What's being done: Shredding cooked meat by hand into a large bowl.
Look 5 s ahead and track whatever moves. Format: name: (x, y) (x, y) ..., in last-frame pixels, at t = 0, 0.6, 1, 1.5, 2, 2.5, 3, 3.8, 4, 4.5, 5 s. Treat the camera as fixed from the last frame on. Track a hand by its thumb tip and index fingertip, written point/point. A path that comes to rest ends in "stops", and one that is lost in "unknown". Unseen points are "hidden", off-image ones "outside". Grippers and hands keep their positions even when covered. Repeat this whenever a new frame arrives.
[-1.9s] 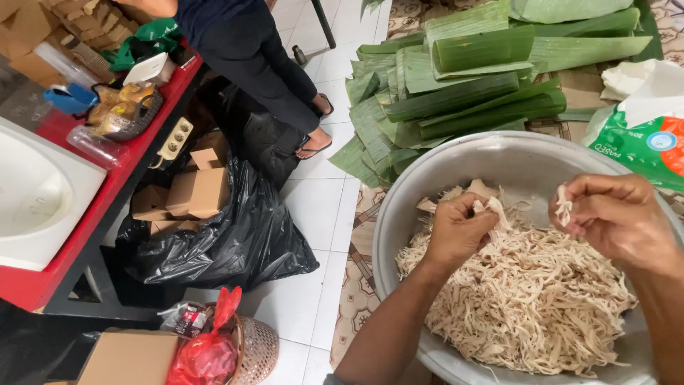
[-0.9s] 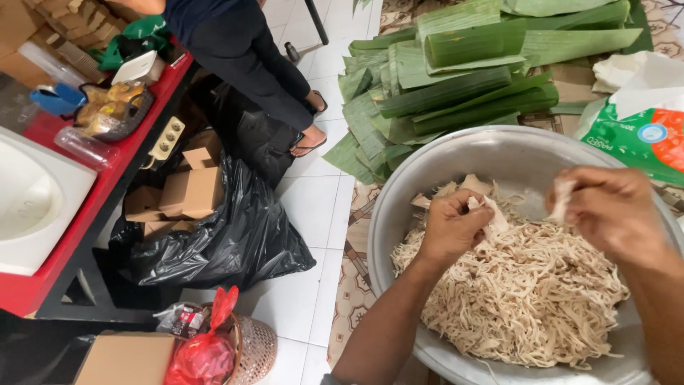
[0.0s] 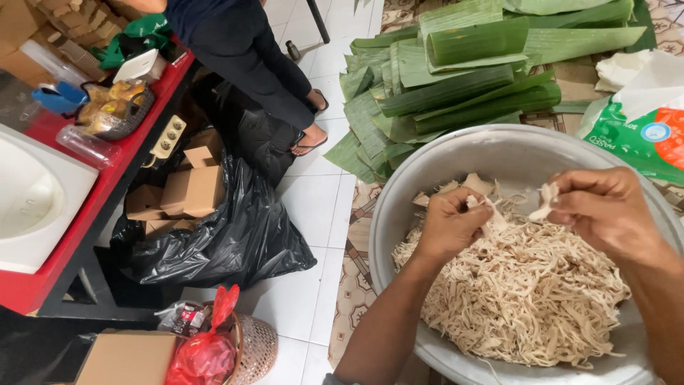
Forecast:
pale cooked chicken piece: (491, 215) (503, 209) (499, 212) (500, 213) (512, 210) (509, 209) (507, 210) (501, 211) (510, 212) (499, 212) (509, 212)
left hand: (491, 210)/(491, 209) (505, 220)/(508, 221) (498, 213)/(501, 212) (489, 217)/(494, 221) (506, 221)/(509, 218) (510, 219)/(510, 220) (504, 220)/(504, 226) (499, 217)/(505, 215) (505, 219)/(508, 221) (503, 221)/(504, 224) (499, 224)/(513, 212)
right hand: (563, 205)/(552, 193) (519, 215)/(514, 215) (540, 211)/(533, 216) (562, 205)/(551, 193) (530, 213)/(521, 214) (525, 221)/(530, 232) (522, 225)/(527, 234) (549, 203)/(538, 196) (531, 224)/(524, 223) (549, 204)/(548, 214) (536, 209)/(526, 199)

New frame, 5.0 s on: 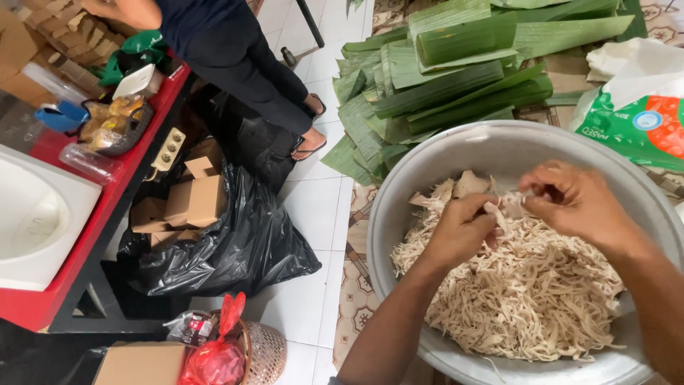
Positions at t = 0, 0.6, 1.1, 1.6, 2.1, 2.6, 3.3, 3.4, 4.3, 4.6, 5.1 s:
left hand: (492, 220)/(506, 208) (502, 215)/(504, 203) (496, 217)/(502, 215) (495, 212)/(504, 199) (502, 218)/(500, 222) stops
right hand: (530, 203)/(519, 194) (518, 212)/(508, 208) (528, 204)/(519, 198) (517, 210)/(508, 206) (510, 218)/(506, 220) (553, 186)/(549, 188) (509, 217)/(512, 221) (513, 213)/(517, 220) (517, 210)/(512, 215) (509, 217)/(512, 224) (574, 179)/(570, 175)

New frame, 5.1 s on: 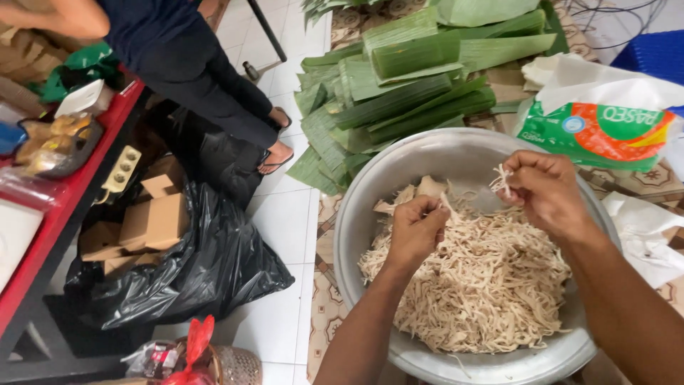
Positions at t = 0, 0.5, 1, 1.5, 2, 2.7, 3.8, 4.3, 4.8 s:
left hand: (445, 212)/(446, 219) (450, 215)/(450, 221) (444, 209)/(446, 216) (451, 216)/(454, 222) (439, 220)/(442, 223) (440, 213)/(440, 218) (444, 210)/(446, 205) (440, 210)/(441, 215) (444, 215)/(445, 220)
right hand: (510, 178)/(506, 175) (462, 217)/(458, 221) (475, 204)/(468, 201) (464, 221)/(465, 226) (473, 208)/(471, 215) (454, 221)/(447, 222) (462, 210)/(446, 179) (452, 218)/(449, 221) (457, 215)/(457, 221)

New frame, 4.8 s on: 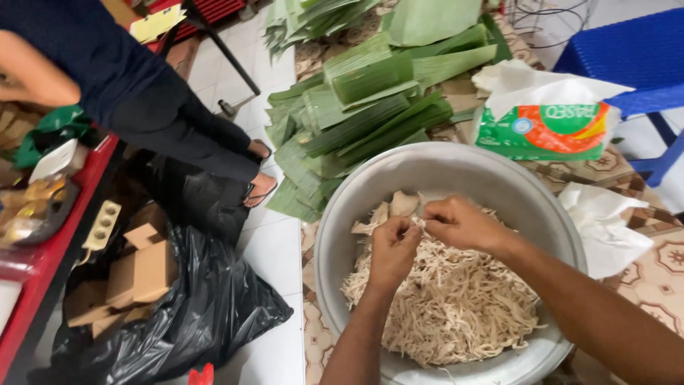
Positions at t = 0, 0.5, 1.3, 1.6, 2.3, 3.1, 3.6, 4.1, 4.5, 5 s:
pale cooked chicken piece: (418, 221) (414, 221) (417, 212) (414, 219) (410, 213) (396, 211) hidden hidden hidden hidden
ragged cooked chicken piece: (366, 226) (366, 226) (366, 226) (366, 226) (366, 226) hidden hidden hidden hidden (380, 212)
left hand: (415, 229)/(418, 233) (410, 225)/(415, 233) (419, 227)/(414, 213) (413, 228)/(415, 222) (410, 219)/(409, 222) (398, 217)/(396, 220) (379, 214)/(385, 226) (353, 213)/(347, 206) (349, 209)/(346, 202) (355, 209)/(352, 205)
right hand: (428, 227)/(429, 233) (435, 222)/(435, 228) (431, 225)/(419, 219) (424, 229)/(420, 227) (454, 204)/(446, 201) (453, 190)/(450, 195) (430, 199)/(436, 208) (410, 223)/(400, 207) (381, 239)/(389, 232) (392, 219)/(397, 222)

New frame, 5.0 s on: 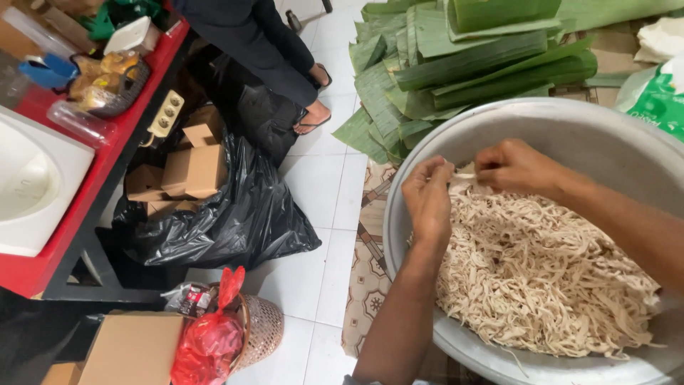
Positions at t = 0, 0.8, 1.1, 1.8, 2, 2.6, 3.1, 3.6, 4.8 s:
ragged cooked chicken piece: (465, 176) (504, 178) (462, 174) (493, 177) (497, 176) (512, 181) (504, 177) (532, 177) (520, 173)
left hand: (448, 166)/(443, 161) (505, 191)/(507, 192) (469, 179)/(466, 149) (509, 182)/(509, 189) (510, 184)/(506, 192) (522, 192)/(524, 197) (506, 181)/(517, 175) (515, 193)/(530, 161) (499, 181)/(501, 187)
right hand: (480, 187)/(484, 192) (526, 188)/(521, 199) (568, 178)/(554, 173) (525, 206)/(507, 181) (533, 188)/(519, 178) (537, 197)/(531, 201) (559, 175)/(550, 173) (544, 174)/(537, 176) (549, 182)/(538, 176)

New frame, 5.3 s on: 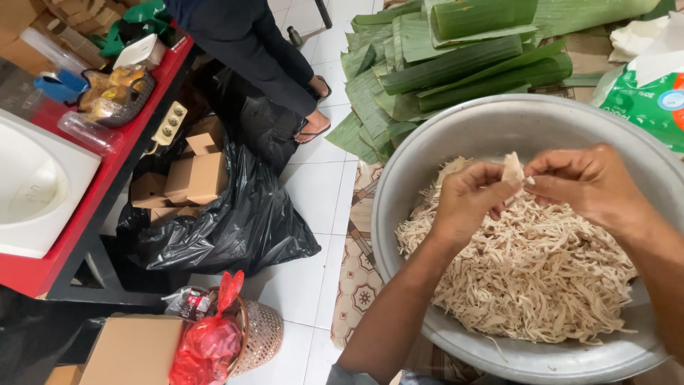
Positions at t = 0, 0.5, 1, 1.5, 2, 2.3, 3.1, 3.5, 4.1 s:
ragged cooked chicken piece: (513, 174) (502, 180) (497, 172) (487, 172) (506, 168) (509, 175) (513, 180) (508, 173) (517, 179)
left hand: (513, 188)/(513, 177) (509, 193)/(502, 198) (505, 188)/(506, 191) (494, 187)/(496, 186) (508, 184)/(510, 170) (509, 181)/(511, 176) (509, 184)/(508, 181) (489, 173)/(488, 179) (512, 189)/(514, 189)
right hand: (534, 188)/(522, 180) (527, 196)/(518, 197) (538, 185)/(528, 182) (585, 169)/(571, 174) (528, 184)/(518, 179) (529, 183)/(520, 182) (531, 182)/(520, 180) (567, 176)/(552, 169) (528, 191)/(518, 192)

